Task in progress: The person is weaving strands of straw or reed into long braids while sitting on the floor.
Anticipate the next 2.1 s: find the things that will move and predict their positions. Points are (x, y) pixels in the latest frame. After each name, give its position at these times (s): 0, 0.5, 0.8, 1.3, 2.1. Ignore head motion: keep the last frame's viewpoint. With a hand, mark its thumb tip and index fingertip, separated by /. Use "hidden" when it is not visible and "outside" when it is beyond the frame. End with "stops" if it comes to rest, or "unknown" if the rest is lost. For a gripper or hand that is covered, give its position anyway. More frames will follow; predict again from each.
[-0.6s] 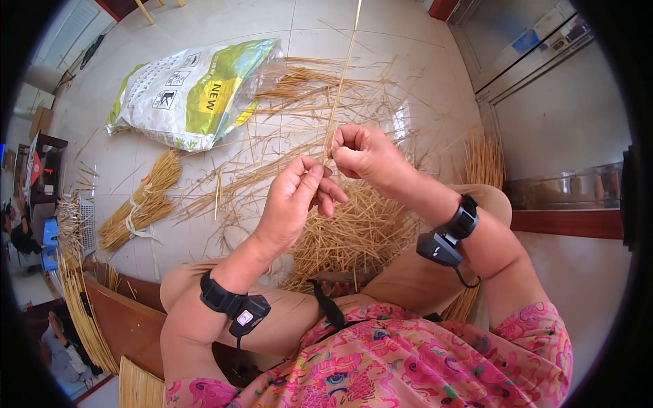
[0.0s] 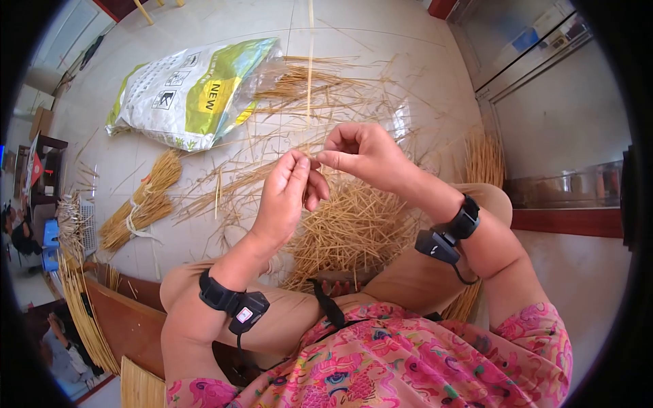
long thin straw stalk: (309, 82) (337, 82) (343, 83) (329, 101) (263, 104)
left hand: (305, 157)/(316, 164) (321, 165)/(326, 174) (320, 166)/(329, 175) (319, 159)/(319, 148) (280, 136)/(292, 133)
right hand: (321, 161)/(325, 160) (325, 154)/(328, 155) (330, 155)/(329, 157) (327, 169)/(334, 168) (313, 173)/(314, 176)

